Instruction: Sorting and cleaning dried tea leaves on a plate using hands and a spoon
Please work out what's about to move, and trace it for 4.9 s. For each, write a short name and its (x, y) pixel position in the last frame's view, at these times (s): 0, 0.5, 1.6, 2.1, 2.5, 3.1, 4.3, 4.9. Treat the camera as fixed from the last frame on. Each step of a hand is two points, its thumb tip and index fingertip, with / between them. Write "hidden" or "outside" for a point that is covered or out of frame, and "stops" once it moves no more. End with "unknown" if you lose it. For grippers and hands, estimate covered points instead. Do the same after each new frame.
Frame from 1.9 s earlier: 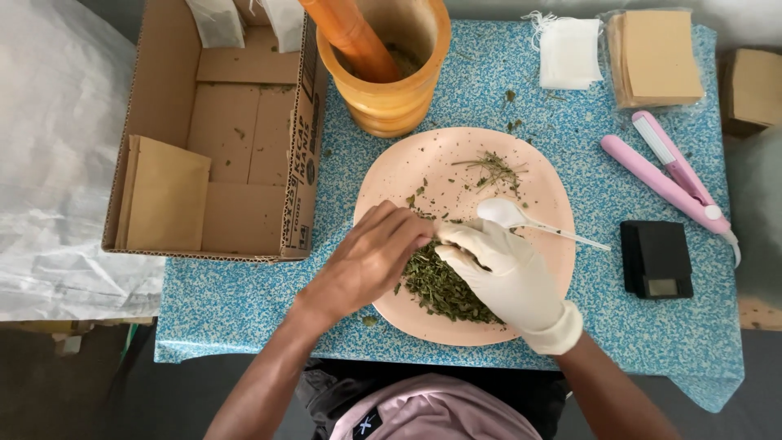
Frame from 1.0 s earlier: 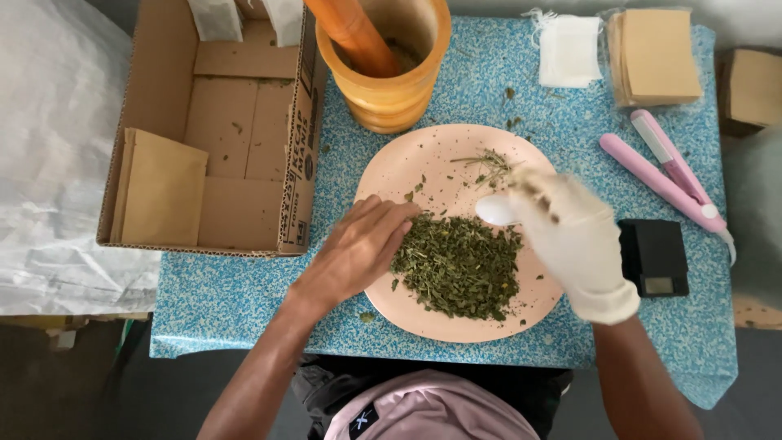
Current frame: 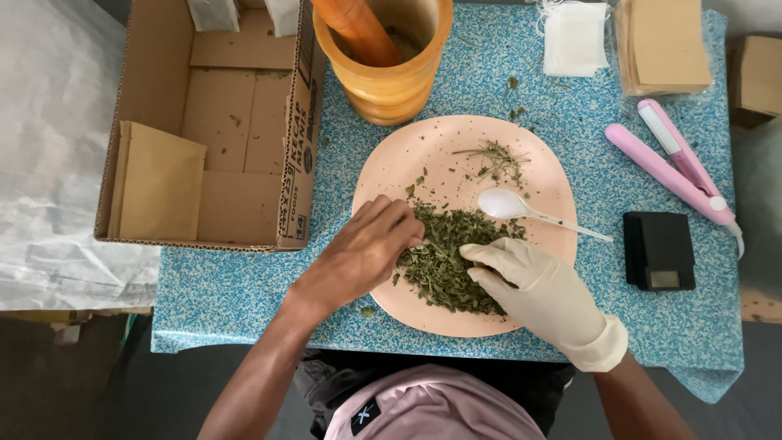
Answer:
left hand: (407, 238)/(420, 245) (397, 238)/(419, 247) (419, 241)/(431, 239) (443, 249)/(464, 249) (446, 239)/(468, 234) (427, 241)/(439, 238) (422, 243)/(433, 244) (441, 240)/(454, 240)
right hand: (474, 262)/(463, 252) (439, 246)/(431, 236) (494, 180)/(497, 178) (471, 249)/(479, 231) (459, 247)/(461, 226) (501, 203)/(491, 194) (472, 238)/(474, 236) (460, 242)/(462, 237)

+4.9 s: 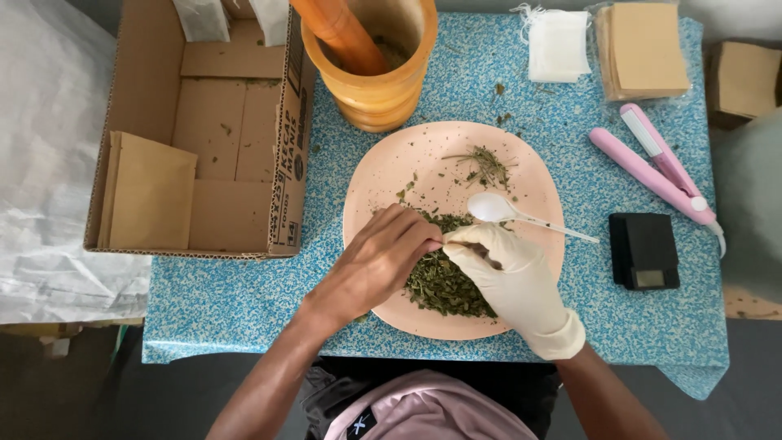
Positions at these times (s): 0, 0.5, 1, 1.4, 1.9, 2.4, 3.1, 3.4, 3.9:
left hand: (430, 245)/(443, 245) (424, 247)/(432, 251) (388, 234)/(422, 231) (425, 262)/(434, 259) (436, 261)/(446, 258) (425, 236)/(436, 233) (434, 289)/(438, 281) (421, 281)/(430, 281) (450, 269)/(460, 263)
right hand: (449, 246)/(451, 242) (473, 265)/(470, 251) (519, 173)/(526, 165) (486, 268)/(481, 266) (454, 263)/(451, 260) (495, 195)/(499, 207) (469, 282)/(461, 268) (481, 275)/(473, 270) (491, 270)/(488, 258)

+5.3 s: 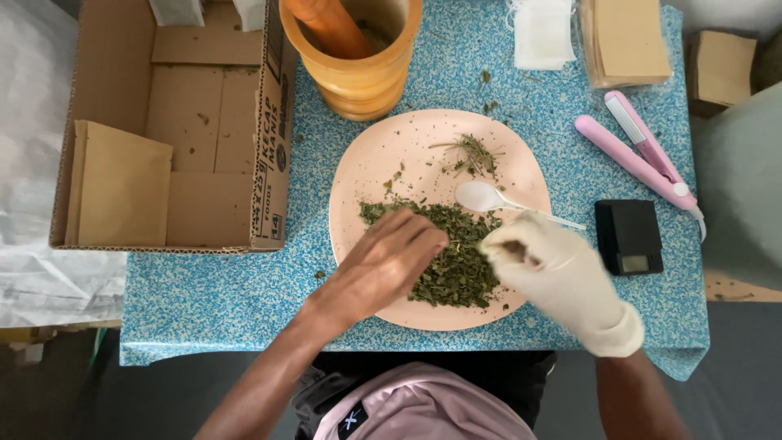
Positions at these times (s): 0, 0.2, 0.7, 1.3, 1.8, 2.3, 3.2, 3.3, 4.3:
pile of dried green tea leaves: (452, 254) (452, 255) (441, 244) (440, 244) (439, 243) (439, 243) (448, 252) (444, 252) (435, 244)
left hand: (428, 252)/(442, 250) (419, 247)/(430, 245) (443, 287)/(450, 284) (418, 275)/(443, 274) (430, 270)/(461, 257) (429, 273)/(456, 267) (416, 267)/(424, 266) (417, 275)/(424, 273) (423, 268)/(426, 269)
right hand: (493, 250)/(484, 244) (510, 190)/(511, 186) (480, 274)/(465, 261) (464, 279)/(461, 266) (457, 268)/(455, 262) (464, 272)/(465, 268) (492, 229)/(487, 226) (478, 260)/(468, 252) (445, 265)/(445, 258)

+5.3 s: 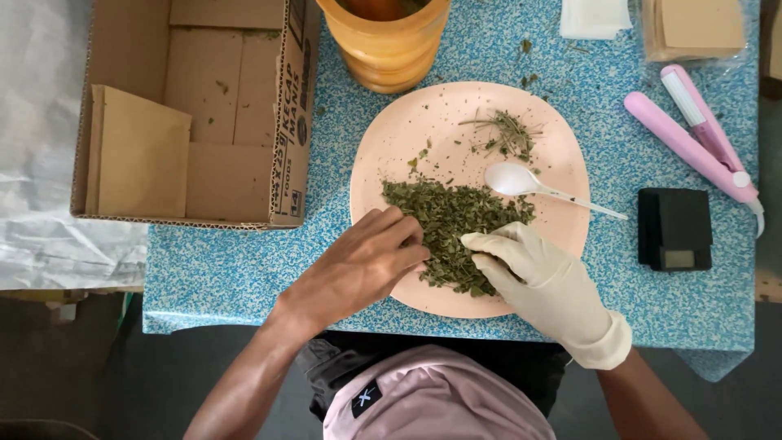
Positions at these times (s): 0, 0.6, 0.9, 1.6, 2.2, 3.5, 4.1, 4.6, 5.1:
left hand: (413, 264)/(420, 269) (416, 252)/(437, 255) (435, 251)/(450, 248) (444, 252)/(457, 246) (436, 253)/(448, 246) (421, 259)/(436, 262) (422, 260)/(431, 262) (435, 273)/(443, 275) (442, 268)/(450, 268)
right hand: (480, 253)/(472, 244) (459, 262)/(457, 239) (462, 252)/(455, 242) (462, 252)/(452, 240) (471, 247)/(466, 245) (458, 275)/(451, 248) (529, 159)/(540, 158) (472, 261)/(469, 240) (463, 270)/(451, 257)

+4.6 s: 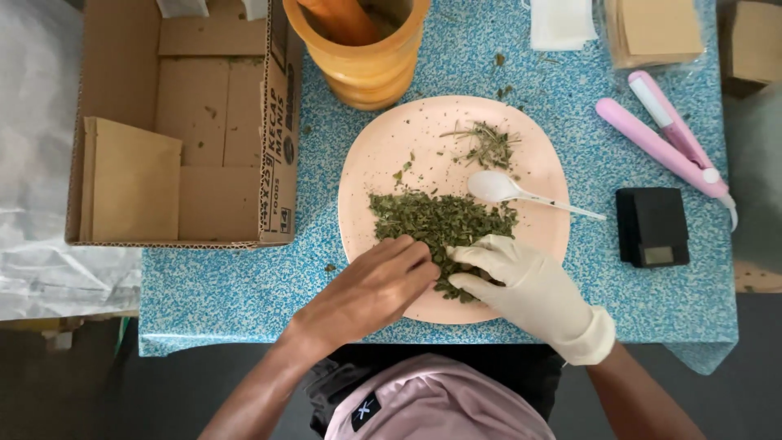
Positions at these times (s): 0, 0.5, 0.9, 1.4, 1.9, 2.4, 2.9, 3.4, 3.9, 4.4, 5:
pile of dried green tea leaves: (447, 237) (443, 236) (444, 238) (450, 233) (453, 240) (452, 238) (458, 242) (437, 229) (444, 236) (449, 239) (463, 245)
left hand: (424, 281)/(432, 282) (429, 276)/(436, 276) (422, 272)/(431, 272) (446, 277)/(446, 262) (391, 233)/(408, 218) (424, 268)/(442, 255) (440, 265)/(449, 246) (464, 271)/(478, 269) (458, 271)/(469, 271) (445, 268)/(457, 255) (409, 212)/(439, 200)
right hand: (460, 267)/(456, 248) (451, 276)/(439, 265) (461, 283)/(447, 247) (458, 269)/(453, 271) (511, 175)/(542, 140) (477, 277)/(468, 254) (490, 269)/(490, 231) (499, 248)/(492, 224) (512, 260)/(499, 227) (498, 254)/(490, 248) (525, 162)/(540, 171)

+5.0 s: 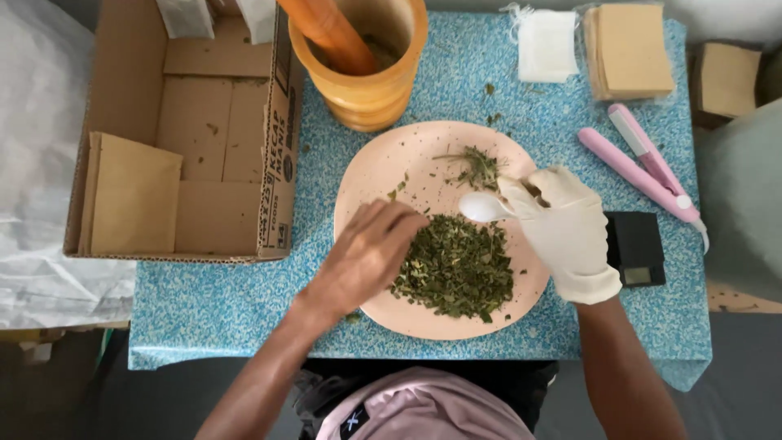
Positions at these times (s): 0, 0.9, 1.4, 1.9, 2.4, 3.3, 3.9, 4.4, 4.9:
left hand: (401, 233)/(430, 222) (421, 204)/(431, 199) (431, 228)/(444, 223) (451, 264)/(457, 262) (449, 255)/(453, 257) (459, 295)/(457, 280) (459, 278)/(460, 275) (456, 284)/(465, 272) (448, 274)/(452, 274)
right hand: (510, 187)/(524, 196) (491, 229)/(482, 207) (501, 248)/(492, 244) (464, 266)/(467, 256) (457, 250)/(456, 253) (481, 275)/(477, 265) (472, 278)/(474, 273) (481, 279)/(475, 274) (488, 289)/(490, 260)

